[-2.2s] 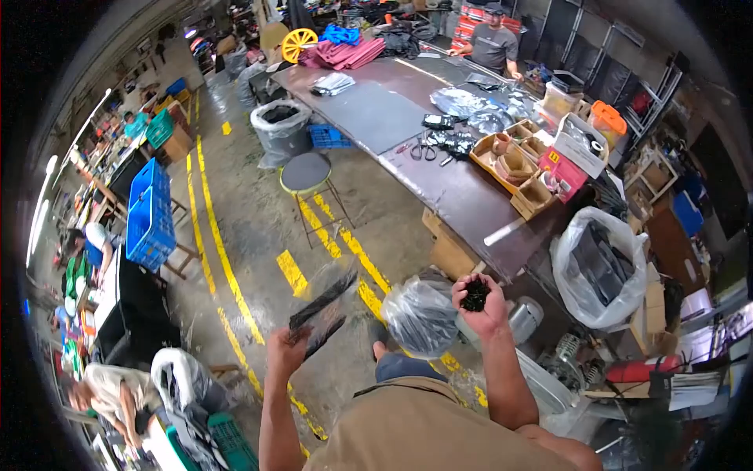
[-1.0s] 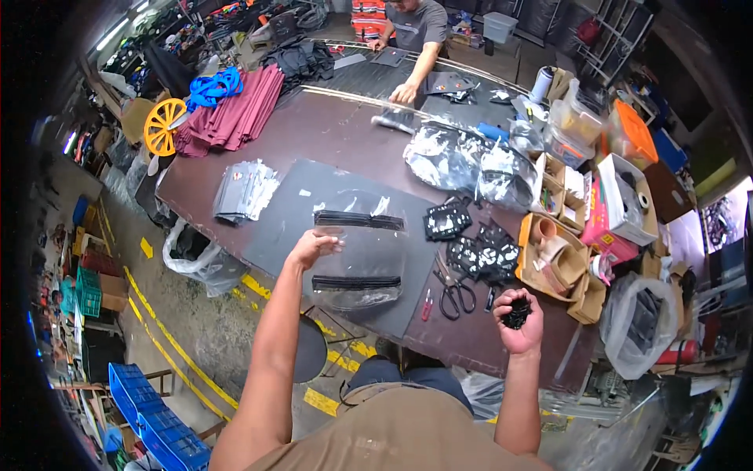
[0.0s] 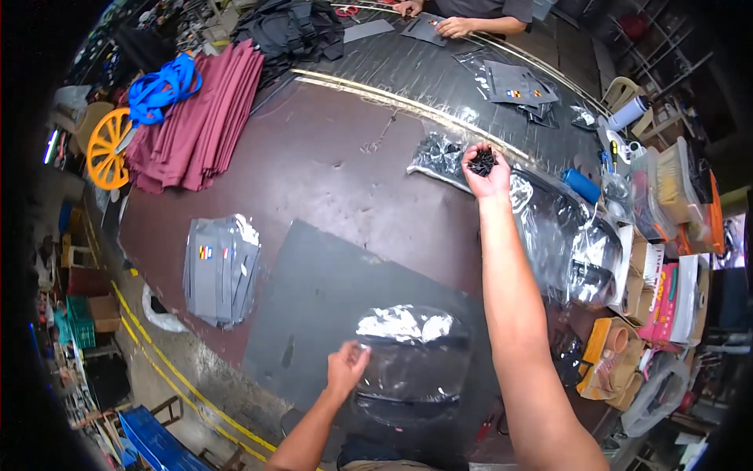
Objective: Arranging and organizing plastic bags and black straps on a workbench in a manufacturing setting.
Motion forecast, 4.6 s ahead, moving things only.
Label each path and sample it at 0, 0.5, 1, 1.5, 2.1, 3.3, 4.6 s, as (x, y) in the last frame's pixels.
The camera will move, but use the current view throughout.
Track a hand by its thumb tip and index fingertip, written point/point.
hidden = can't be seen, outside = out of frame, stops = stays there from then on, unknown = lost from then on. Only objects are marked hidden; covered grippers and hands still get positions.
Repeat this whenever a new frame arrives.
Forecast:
handful of small black zipper sliders: (481, 161) (486, 150) (476, 144) (460, 138) (453, 141) hidden hidden
thin stack of clear zippered panels: (409, 365) (409, 365) (409, 365) (409, 365) (409, 365) (406, 351) (402, 351)
thick stack of clear zippered panels: (541, 233) (541, 233) (541, 233) (541, 233) (541, 233) (541, 233) (518, 225)
small plastic bag of black parts: (439, 160) (458, 170) (454, 170) (444, 167) (447, 162) (481, 119) hidden
left hand: (367, 348)/(360, 348) (459, 151)/(461, 144) (450, 144)/(455, 131) (449, 143)/(454, 131) (442, 145)/(448, 126) (365, 333)/(346, 319) (501, 194)/(500, 193)
right hand: (491, 146)/(486, 144) (496, 137)/(491, 135) (491, 130)/(483, 129) (474, 124)/(460, 124) (472, 121)/(444, 126) (432, 374)/(450, 354) (427, 381)/(447, 366)

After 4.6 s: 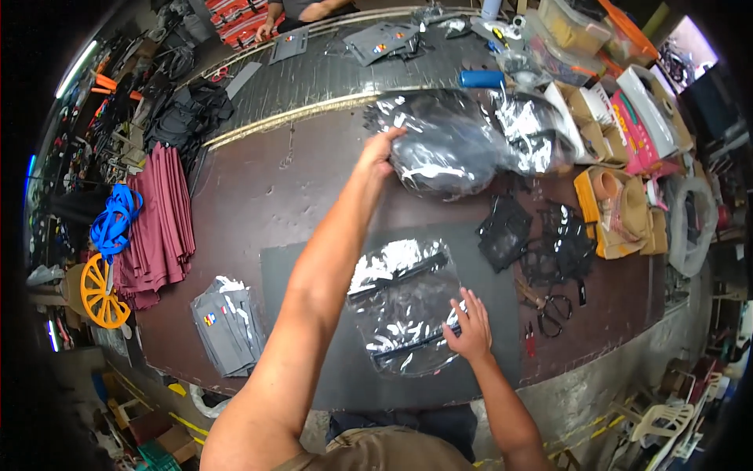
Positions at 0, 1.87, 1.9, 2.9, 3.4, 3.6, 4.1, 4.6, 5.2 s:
thin stack of clear zippered panels: (406, 309) (443, 340) (442, 339) (433, 355) stops
thick stack of clear zippered panels: (438, 144) (324, 258) stops
stack of gray panels with flag logos: (228, 326) (230, 328) (229, 329) (230, 311) (218, 271) (229, 272) (217, 310) (359, 390) (632, 351)
left hand: (405, 129)/(405, 129) (275, 337)/(269, 329) (266, 345)/(258, 337) (218, 329)/(228, 320) (203, 301)/(212, 294) (209, 303)/(214, 291) (206, 346)/(207, 333) (314, 398)/(309, 366) (614, 361)/(619, 316)
right hand: (446, 325)/(454, 300) (491, 336)/(502, 321) (491, 333)/(502, 320) (290, 371)/(278, 345) (324, 377)/(320, 356) (342, 375)/(337, 355) (335, 387)/(330, 352) (416, 393)/(409, 364) (645, 346)/(646, 330)

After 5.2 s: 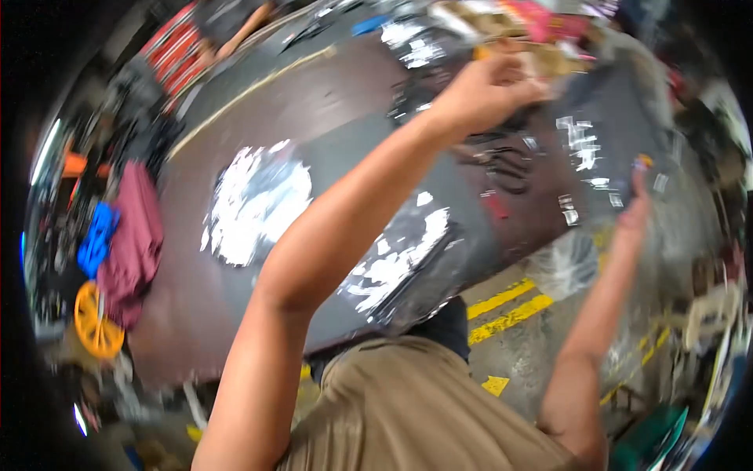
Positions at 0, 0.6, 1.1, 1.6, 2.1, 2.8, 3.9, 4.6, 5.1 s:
thin stack of clear zippered panels: (402, 265) (402, 265) (402, 265) (388, 249) (333, 277) (318, 281) (311, 270) stops
thick stack of clear zippered panels: (256, 203) (256, 203) (250, 208) (253, 177) stops
stack of gray panels with flag logos: (609, 141) (588, 137) (570, 147) stops
left hand: (551, 88)/(534, 70) (313, 273)/(302, 257) (289, 244)/(267, 213) (324, 199)/(310, 190) (296, 296)/(284, 289) (392, 333)/(384, 295) (392, 305)/(383, 283) (379, 292)/(377, 288) (329, 269)/(333, 272)
right hand: (638, 170)/(633, 161) (614, 146)/(607, 148) (589, 186)/(605, 177) (433, 229)/(457, 198) (363, 222)/(355, 201) (424, 252)/(426, 249) (405, 291)/(407, 293) (394, 286)/(394, 283) (393, 289)/(394, 278)

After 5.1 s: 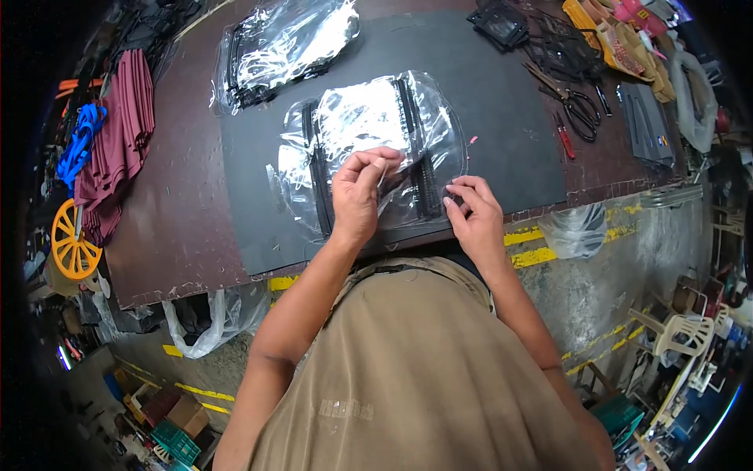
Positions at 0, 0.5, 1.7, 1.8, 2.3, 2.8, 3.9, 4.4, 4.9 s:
clear panel with black zipper: hidden hidden hidden hidden hidden hidden hidden (374, 169) (163, 128)
left hand: (381, 161)/(387, 165) (436, 218)/(435, 212) (448, 217)/(443, 204) (447, 217)/(443, 207) (434, 192)/(432, 199) (429, 189)/(432, 195) (423, 202)/(421, 199) (334, 137)/(342, 140) (84, 169)/(90, 153)
right hand: (449, 201)/(452, 189) (460, 152)/(448, 156) (457, 170)/(454, 165) (457, 171)/(455, 166) (459, 174)/(456, 168) (441, 195)/(436, 194) (450, 204)/(438, 204) (455, 204)/(446, 208) (461, 203)/(456, 208)

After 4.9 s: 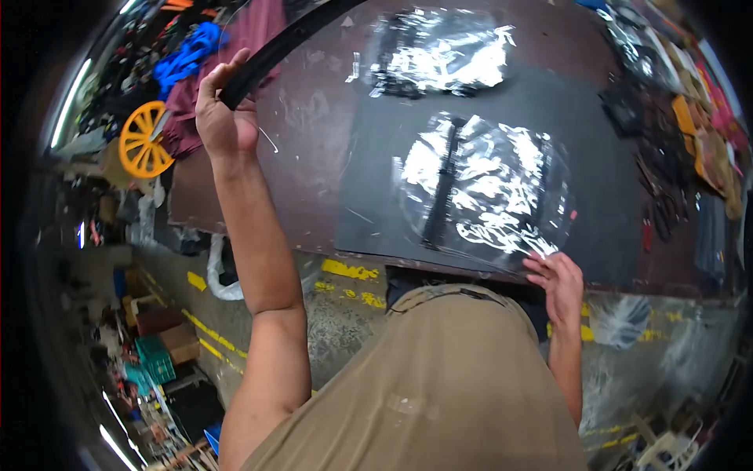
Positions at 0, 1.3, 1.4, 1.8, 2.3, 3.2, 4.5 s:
thin stack of clear zippered panels: (485, 188) (485, 188) (485, 188) (485, 188) (533, 203) (452, 223) (452, 223)
clear panel with black zipper: (300, 77) (354, 159) stops
clear panel with black zipper: hidden (510, 205) (478, 199) (284, 131) (315, 178) stops
left hand: (213, 72)/(227, 61) (500, 200)/(511, 189) (466, 166)/(483, 158) (146, 113)/(159, 87) (359, 188)/(355, 174) (479, 271)/(479, 225) (513, 198)/(509, 192)
right hand: (550, 258)/(544, 260) (566, 225)/(551, 215) (549, 232)/(553, 212) (541, 239)/(554, 214) (590, 241)/(596, 231) (561, 264)/(581, 247) (550, 238)/(562, 225)

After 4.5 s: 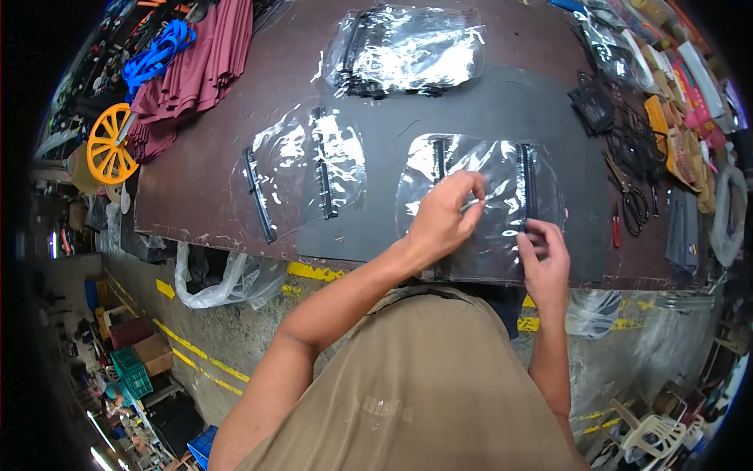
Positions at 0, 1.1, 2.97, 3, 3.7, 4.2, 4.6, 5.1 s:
thin stack of clear zippered panels: (482, 206) (482, 206) (482, 206) (482, 206) (482, 206) (482, 206) (482, 206) (436, 204)
clear panel with two black zippers: (482, 206) (367, 204) (429, 233) (430, 234) (413, 218) (265, 197) (281, 176) (293, 172)
left hand: (480, 200)/(475, 193) (150, 142)/(156, 123) (429, 176)/(424, 168) (431, 180)/(426, 172) (378, 171)/(380, 174) (189, 178)/(184, 159) (221, 146)/(223, 145) (236, 157)/(229, 154)
right hand: (517, 239)/(530, 225) (542, 253)/(524, 202) (444, 174)/(446, 157) (446, 176)/(447, 157) (519, 185)/(515, 180) (567, 156)/(535, 162) (498, 164)/(502, 147) (492, 155)/(498, 149)

